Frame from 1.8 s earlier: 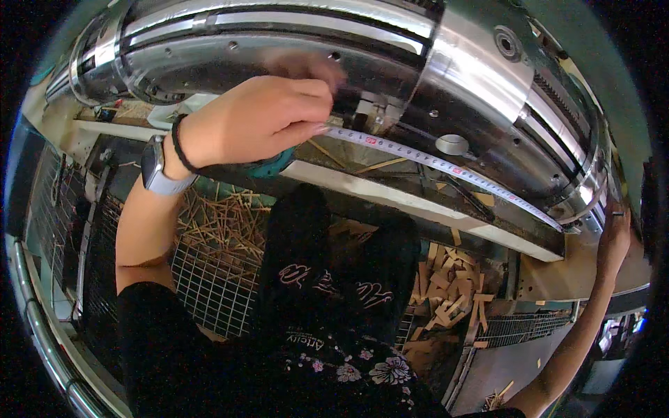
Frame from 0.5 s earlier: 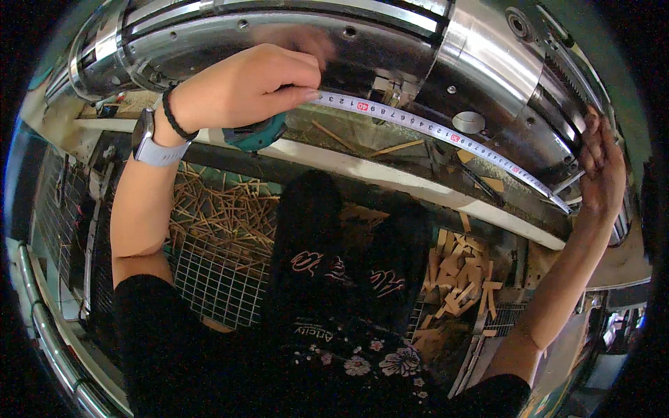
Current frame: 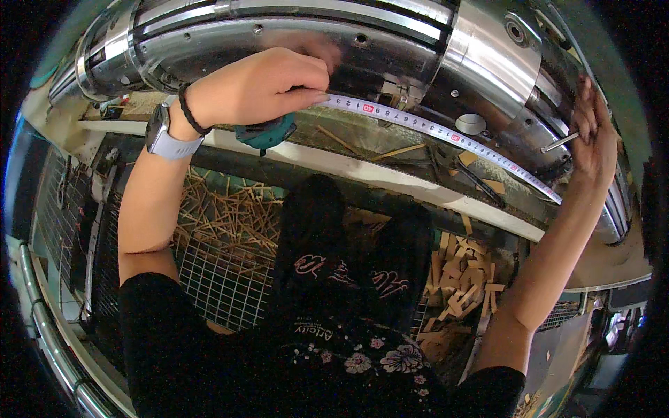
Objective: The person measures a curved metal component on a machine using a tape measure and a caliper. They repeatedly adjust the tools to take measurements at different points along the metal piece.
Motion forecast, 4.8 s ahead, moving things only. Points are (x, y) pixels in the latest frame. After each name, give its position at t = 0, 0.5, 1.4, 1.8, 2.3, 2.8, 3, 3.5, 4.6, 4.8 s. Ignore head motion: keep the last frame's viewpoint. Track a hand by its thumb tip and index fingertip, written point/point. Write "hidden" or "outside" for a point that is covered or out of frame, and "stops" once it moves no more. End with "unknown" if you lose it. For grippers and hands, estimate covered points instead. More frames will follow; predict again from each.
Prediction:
teal tape measure: (266, 132) (270, 131) (268, 128) (271, 124) (259, 125) (259, 123) (259, 123) (259, 122) (260, 123) (253, 123)
long silver hex key: (560, 31) (589, 74) (620, 154) (617, 150) hidden hidden hidden hidden hidden (574, 216)
short silver hex key: (561, 141) (565, 141) (633, 194) (634, 182) hidden hidden hidden hidden hidden hidden
left hand: (319, 100)/(313, 91) (315, 100)/(305, 93) (307, 101)/(299, 93) (313, 99)/(301, 90) (311, 97)/(303, 90) (312, 96)/(301, 89) (331, 100)/(316, 91) (327, 94)/(308, 86) stops
right hand: (598, 96)/(583, 76) (614, 105)/(597, 94) (619, 177)/(613, 175) (620, 170)/(616, 163) (622, 176)/(620, 163) stops

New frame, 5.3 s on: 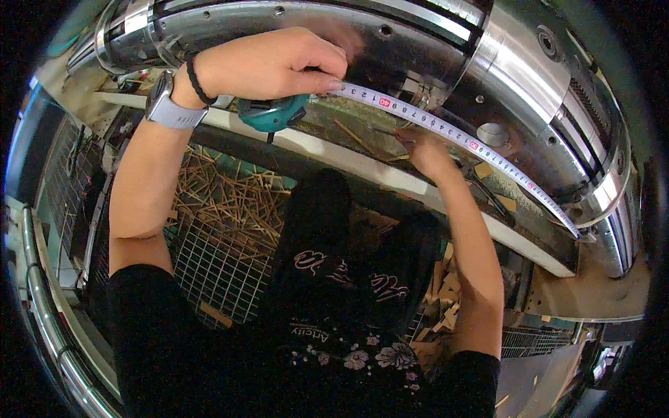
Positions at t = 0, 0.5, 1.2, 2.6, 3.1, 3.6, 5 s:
teal tape measure: (272, 111) (280, 114) (321, 239) (374, 273) (477, 271) (502, 239) (505, 234)
long silver hex key: (389, 133) (383, 146) (400, 152) stops
short silver hex key: hidden hidden hidden hidden (517, 254) (528, 229) (523, 235)
left hand: (333, 90)/(319, 81) (329, 94)/(315, 85) (356, 222)/(345, 229) (415, 254)/(400, 258) (512, 241)/(511, 258) (530, 211)/(530, 224) (530, 204)/(529, 214)
right hand: (408, 143)/(400, 132) (409, 160)/(396, 145) (398, 276)/(394, 270) (411, 294)/(417, 277) (522, 262)/(528, 256) (520, 241)/(534, 238) (520, 256)/(533, 237)

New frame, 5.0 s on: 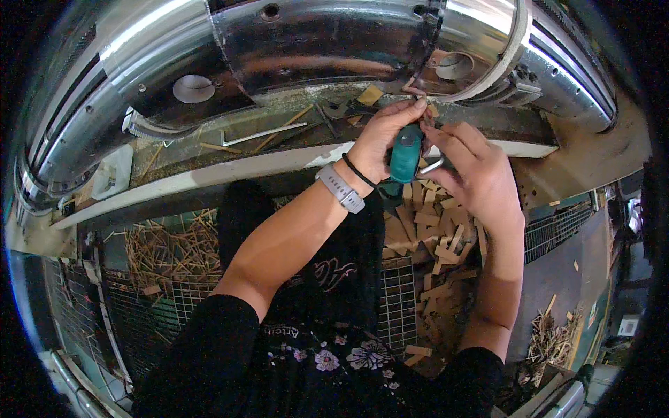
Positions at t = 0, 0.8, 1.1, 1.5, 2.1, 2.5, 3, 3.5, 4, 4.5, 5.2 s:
teal tape measure: (406, 153) (403, 153) (407, 148) (406, 152) (398, 176) (383, 161) (376, 155) (369, 151) (364, 147) (367, 150) (331, 178)
short silver hex key: (428, 141) (441, 134) (445, 130) (441, 126) (432, 141) (419, 131) (412, 132) (412, 131) (404, 123) (401, 127) (424, 127)
left hand: (419, 98)/(428, 111) (424, 101)/(435, 117) (426, 97)/(434, 111) (428, 102)/(439, 116) (424, 119)/(435, 138) (409, 104)/(418, 123) (398, 98)/(409, 118) (393, 100)/(406, 114) (389, 99)/(402, 102) (389, 97)/(398, 108) (365, 134)/(369, 146)
right hand: (433, 171)/(436, 137) (477, 136)/(459, 124) (458, 150)/(472, 146) (449, 145)/(458, 155) (439, 175)/(456, 181) (427, 159)/(444, 167) (399, 172)/(425, 137) (436, 126)/(422, 143) (402, 157)/(411, 141) (411, 153)/(415, 156) (432, 137)/(438, 123)

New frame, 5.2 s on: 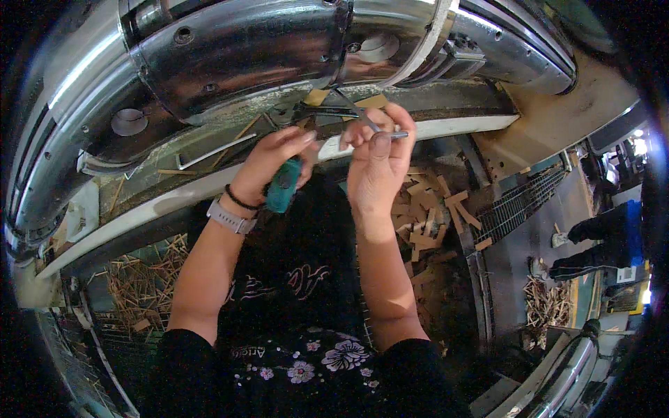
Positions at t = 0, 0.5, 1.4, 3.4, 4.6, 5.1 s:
teal tape measure: (282, 185) (186, 219) hidden hidden hidden hidden
short silver hex key: (365, 117) (339, 126) (348, 94) (351, 88) (375, 86) (364, 92)
left hand: (309, 135)/(316, 146) (190, 179)/(185, 170) (197, 181)/(186, 183) (198, 178)/(191, 177) (201, 182)/(194, 178) (198, 188)/(191, 176)
right hand: (374, 125)/(379, 110) (350, 139)/(343, 142) (351, 100)/(347, 111) (360, 96)/(369, 101) (379, 102)/(382, 113) (372, 108)/(374, 122)

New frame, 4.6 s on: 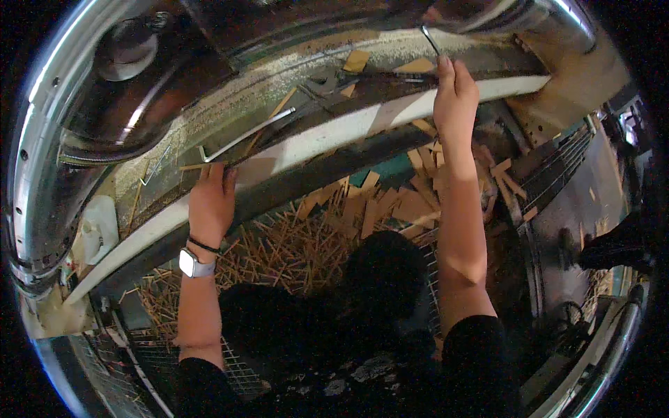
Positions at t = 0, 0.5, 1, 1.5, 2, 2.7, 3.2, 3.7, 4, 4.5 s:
short silver hex key: (432, 43) (421, 49) (409, 40) (416, 38) (399, 52) (417, 40) (400, 44) (430, 37) (420, 36) (420, 37)
right hand: (441, 60)/(441, 74) (435, 66)/(435, 84) (432, 55)/(442, 63) (427, 53)/(436, 64) (401, 71)/(382, 94) (433, 54)/(438, 60) (414, 61)/(422, 66) (441, 49)/(446, 73) (435, 51)/(439, 66) (437, 49)/(444, 59)

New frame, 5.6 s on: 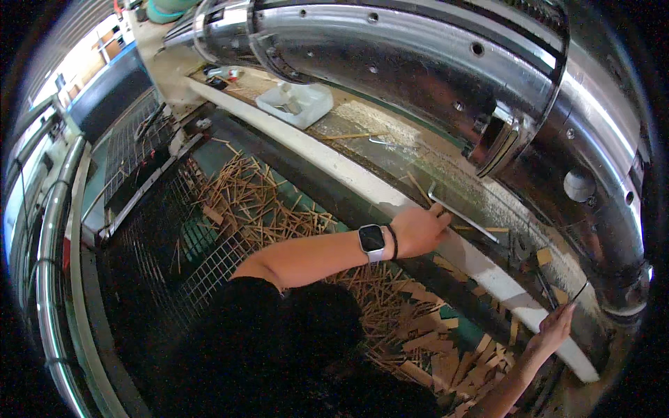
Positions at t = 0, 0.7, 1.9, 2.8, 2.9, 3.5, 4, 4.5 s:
short silver hex key: (578, 294) (589, 294) (559, 296) (571, 277) (569, 276) (562, 297) (569, 303) (576, 308)
left hand: (443, 234)/(440, 219) (405, 197)/(401, 187) (391, 193)/(380, 181) (378, 178)/(367, 169) (379, 177)/(368, 168) (371, 183)/(365, 173) (372, 191)/(364, 184) (376, 194)/(370, 179)
right hand: (570, 308)/(562, 307) (582, 303)/(570, 309) (556, 297)/(539, 304) (568, 293)/(559, 300) (568, 292)/(559, 297) (561, 299)/(553, 306) (558, 314)/(552, 313) (570, 322)/(560, 327)

